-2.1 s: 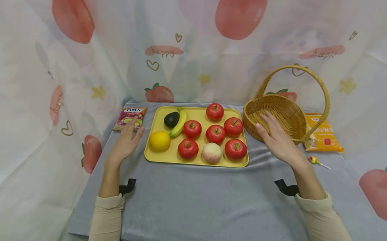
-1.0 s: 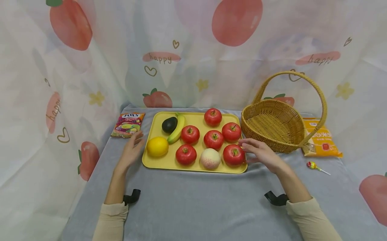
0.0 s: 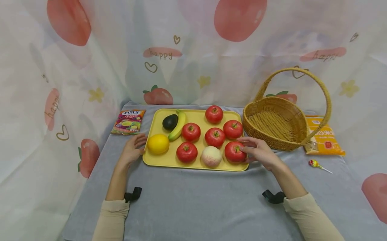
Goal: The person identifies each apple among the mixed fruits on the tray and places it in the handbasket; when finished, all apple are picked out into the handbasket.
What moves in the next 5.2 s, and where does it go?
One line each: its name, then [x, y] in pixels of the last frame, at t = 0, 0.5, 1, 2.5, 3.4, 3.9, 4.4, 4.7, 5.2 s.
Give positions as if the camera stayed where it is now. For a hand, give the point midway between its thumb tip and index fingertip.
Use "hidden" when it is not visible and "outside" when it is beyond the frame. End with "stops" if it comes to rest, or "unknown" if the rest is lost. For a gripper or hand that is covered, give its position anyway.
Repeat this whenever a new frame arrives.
red apple: [236, 152] [239, 149] [243, 144] [254, 120] [262, 110] [266, 109] [268, 111] stops
right hand: [245, 144] [248, 141] [252, 136] [264, 111] [272, 102] [276, 101] [277, 102] stops

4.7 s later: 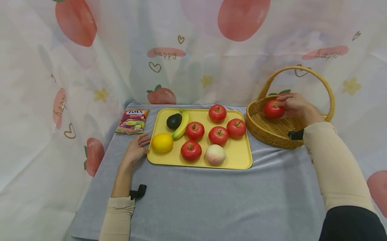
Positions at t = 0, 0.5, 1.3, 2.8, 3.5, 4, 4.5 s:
red apple: [236, 129] [236, 129] [236, 129] [236, 128] [232, 134] [233, 136] [237, 126]
right hand: [282, 101] [281, 101] [283, 97] [239, 118] [237, 126] [238, 127] [244, 119]

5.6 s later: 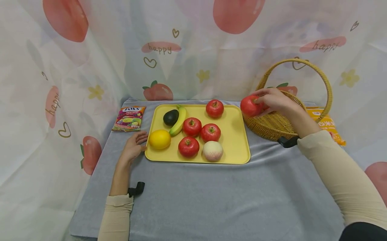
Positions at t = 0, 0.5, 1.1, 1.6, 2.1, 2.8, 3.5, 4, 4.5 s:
red apple: [252, 106] [256, 104] [259, 105] [259, 107] [256, 108] [257, 109] stops
right hand: [258, 99] [263, 97] [266, 98] [266, 99] [263, 101] [267, 100] [265, 94] [247, 102] [234, 113]

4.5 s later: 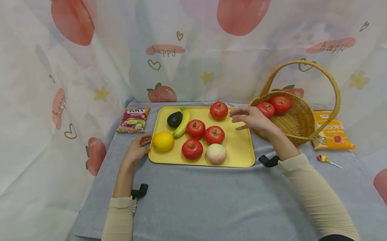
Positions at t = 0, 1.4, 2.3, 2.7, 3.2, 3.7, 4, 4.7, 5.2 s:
red apple: [215, 135] [215, 136] [215, 136] [216, 135] [218, 132] [222, 129] [225, 127] [237, 120] [244, 117]
right hand: [238, 116] [224, 129] [223, 129] [224, 129] [227, 126] [231, 122] [233, 120] [245, 113] [253, 110]

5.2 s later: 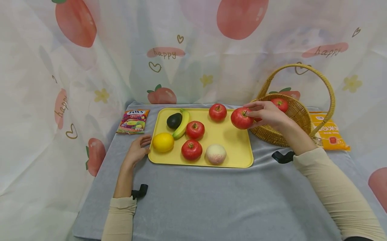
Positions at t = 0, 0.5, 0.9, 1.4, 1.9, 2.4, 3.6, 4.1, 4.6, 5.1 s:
red apple: [242, 118] [251, 116] [257, 113] [264, 110] [276, 109] [284, 109] hidden hidden [292, 122] [292, 122]
right hand: [251, 111] [259, 109] [266, 106] [273, 102] [285, 101] [292, 102] unknown

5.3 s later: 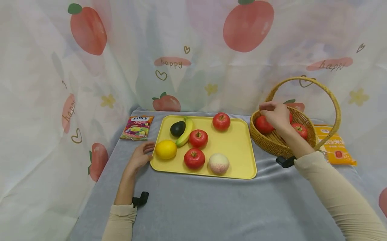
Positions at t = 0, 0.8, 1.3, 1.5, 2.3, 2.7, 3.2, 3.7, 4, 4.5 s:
red apple: [221, 122] [221, 122] [221, 122] [221, 122] [221, 122] [223, 122] [224, 120] [227, 118] [230, 117] [237, 115]
right hand: [267, 108] [239, 115] [233, 117] [233, 118] [231, 116] [233, 116] [234, 113] [237, 111] [239, 110] [246, 108]

